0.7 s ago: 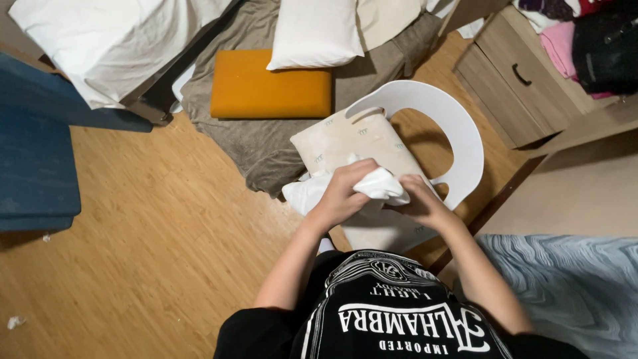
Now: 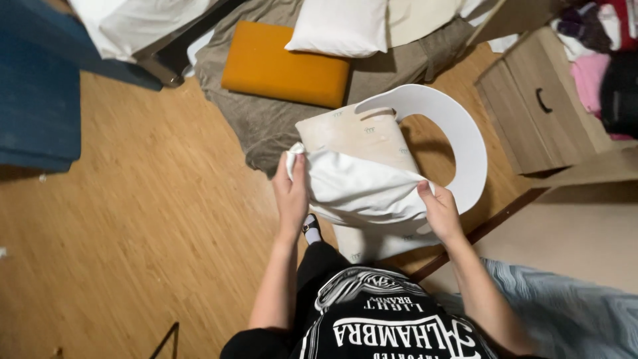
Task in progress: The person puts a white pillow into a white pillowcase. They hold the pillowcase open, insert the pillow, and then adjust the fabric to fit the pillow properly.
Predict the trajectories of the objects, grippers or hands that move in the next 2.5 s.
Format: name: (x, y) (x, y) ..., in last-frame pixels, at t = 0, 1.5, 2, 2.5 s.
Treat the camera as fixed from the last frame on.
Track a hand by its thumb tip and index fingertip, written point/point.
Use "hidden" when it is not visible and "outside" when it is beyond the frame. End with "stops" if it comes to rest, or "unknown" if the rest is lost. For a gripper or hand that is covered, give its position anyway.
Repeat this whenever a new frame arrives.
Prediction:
white pillowcase: (361, 187) (251, 77) (229, 1) (237, 21)
left hand: (297, 158)/(305, 160) (228, 58)/(221, 42) outside outside
right hand: (421, 179)/(413, 201) (284, 73)/(283, 63) outside (260, 31)/(262, 30)

